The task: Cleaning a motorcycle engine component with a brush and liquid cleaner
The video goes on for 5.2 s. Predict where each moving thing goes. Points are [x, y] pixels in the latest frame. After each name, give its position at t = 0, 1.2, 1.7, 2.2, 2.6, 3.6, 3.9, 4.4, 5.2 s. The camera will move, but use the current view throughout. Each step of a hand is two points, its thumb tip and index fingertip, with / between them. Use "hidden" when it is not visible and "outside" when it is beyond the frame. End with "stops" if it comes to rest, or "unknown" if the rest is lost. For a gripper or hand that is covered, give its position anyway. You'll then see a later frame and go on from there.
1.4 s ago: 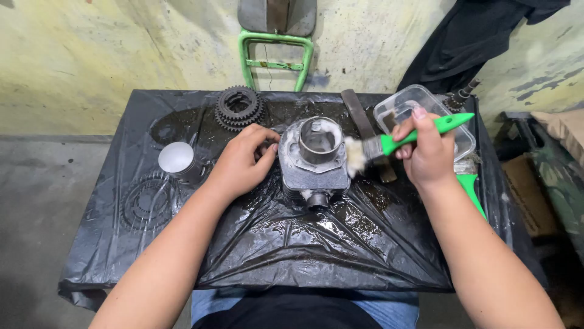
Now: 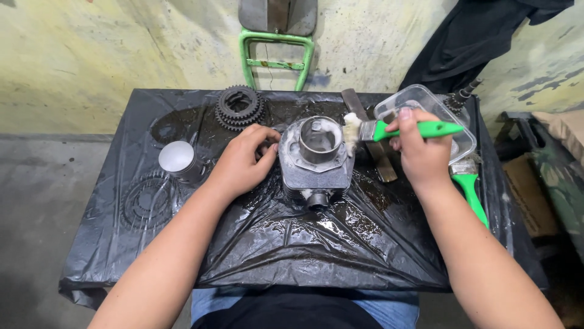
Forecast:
green-handled paintbrush with foamy bristles: [401, 131] [405, 140] [405, 139] [412, 130] [419, 100] [443, 114] [437, 116] [431, 117] [472, 101]
right hand: [405, 107]/[390, 129] [408, 111]/[391, 143] [410, 111]/[393, 138] [422, 112]/[399, 128] [421, 101]/[418, 97] [442, 88]/[452, 114] [435, 92]/[453, 123] [426, 96]/[444, 122] [489, 77]/[463, 100]

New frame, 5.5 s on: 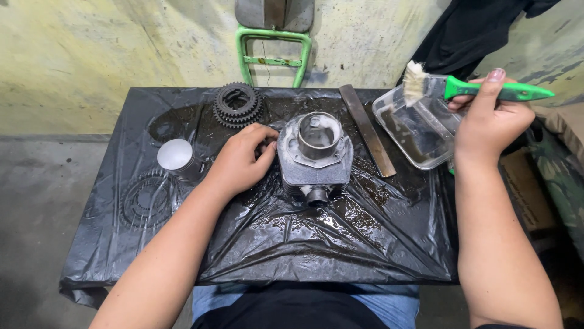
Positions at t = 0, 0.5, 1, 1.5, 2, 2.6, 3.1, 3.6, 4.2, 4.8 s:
green-handled paintbrush with foamy bristles: [476, 90] [484, 86] [480, 87] [450, 83] [421, 89] [437, 85] [412, 99] [432, 96] [407, 138] [405, 142]
right hand: [498, 69]/[467, 92] [513, 78]/[486, 82] [503, 78]/[483, 84] [456, 76]/[445, 79] [421, 92]/[421, 82] [442, 87]/[440, 83] [414, 114]/[403, 105] [439, 93]/[434, 94] [411, 122]/[404, 132] [409, 126]/[400, 136]

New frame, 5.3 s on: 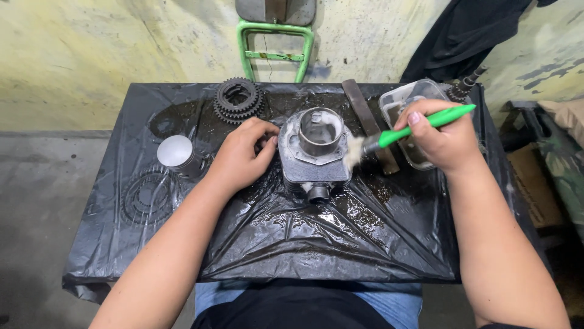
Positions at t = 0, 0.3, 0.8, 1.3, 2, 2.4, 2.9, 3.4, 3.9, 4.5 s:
green-handled paintbrush with foamy bristles: [406, 132] [408, 137] [398, 148] [335, 152] [298, 136] [353, 149] [377, 156] [384, 162] [397, 159] [445, 151]
left hand: [274, 141]/[279, 135] [267, 135]/[266, 139] [262, 129]/[266, 140] [241, 129]/[252, 113] [221, 118]/[234, 107] [274, 128]/[281, 124] [305, 154]/[342, 99] [298, 149]/[338, 126] [322, 156]/[316, 116] [359, 131]/[314, 140]
right hand: [408, 114]/[401, 128] [410, 118]/[402, 133] [388, 141]/[383, 146] [324, 145]/[324, 151] [270, 126]/[316, 140] [341, 152]/[344, 151] [369, 168]/[363, 163] [374, 173]/[368, 167] [386, 169]/[380, 164] [444, 154]/[428, 143]

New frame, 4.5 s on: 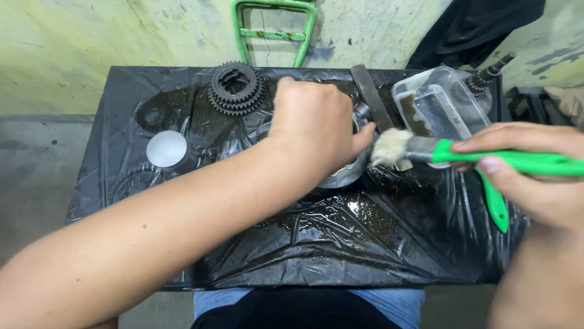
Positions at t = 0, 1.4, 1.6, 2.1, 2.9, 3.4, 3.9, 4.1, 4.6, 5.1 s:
green-handled paintbrush with foamy bristles: [479, 154] [442, 154] [419, 188] [432, 168] [429, 180] [440, 151] [435, 163] [435, 160] [432, 173] [436, 159]
left hand: [376, 126]/[325, 134] [391, 114]/[385, 103] [389, 110]/[397, 90] [389, 105]/[393, 74] [384, 102]/[386, 75] [386, 108]/[384, 83] [391, 101]/[385, 83] [396, 101]/[387, 82] stops
right hand: [478, 157]/[458, 144] [437, 141]/[418, 154] [414, 172]/[397, 183] [429, 150]/[412, 163] [426, 167]/[408, 177] [434, 131]/[419, 151] [434, 147]/[417, 164] [435, 141]/[424, 159] [435, 158]/[416, 175] [444, 140]/[423, 158]

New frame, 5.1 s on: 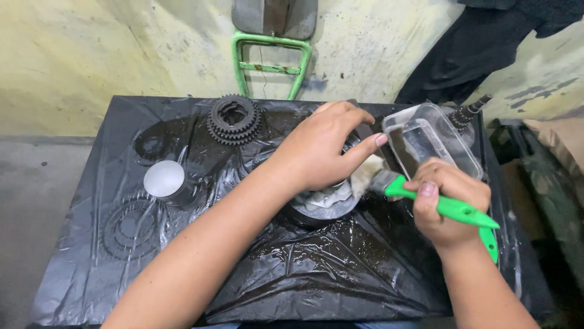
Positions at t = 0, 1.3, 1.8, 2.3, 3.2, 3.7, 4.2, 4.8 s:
green-handled paintbrush with foamy bristles: [422, 195] [422, 196] [414, 223] [427, 193] [419, 209] [419, 203] [420, 209] [419, 208]
left hand: [384, 141]/[373, 123] [379, 142]/[373, 129] [380, 150]/[400, 139] [347, 118]/[386, 128] [362, 117]/[393, 142] [352, 166]/[347, 150] [379, 159]/[347, 157] [366, 146]/[344, 155]
right hand: [428, 178]/[410, 192] [429, 177]/[413, 192] [414, 209]/[399, 220] [435, 173]/[412, 187] [421, 194]/[403, 205] [420, 186]/[408, 201] [423, 193]/[409, 207] [424, 192]/[410, 205]

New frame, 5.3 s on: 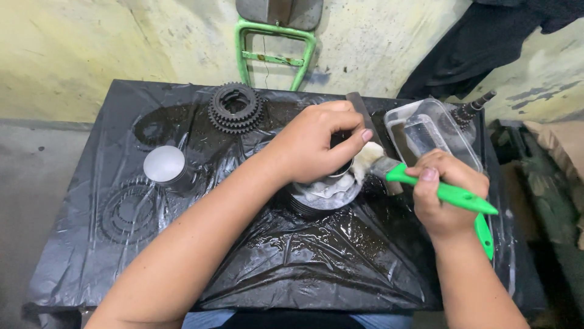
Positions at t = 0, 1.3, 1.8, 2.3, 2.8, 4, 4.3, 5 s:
green-handled paintbrush with foamy bristles: [422, 182] [420, 190] [414, 206] [408, 212] [427, 182] [422, 180] [422, 174] [420, 167]
right hand: [427, 164]/[411, 177] [428, 171]/[407, 184] [412, 188]/[407, 205] [412, 193]/[396, 210] [435, 165]/[418, 179] [427, 164]/[410, 173] [426, 160]/[411, 165] [420, 152]/[413, 162]

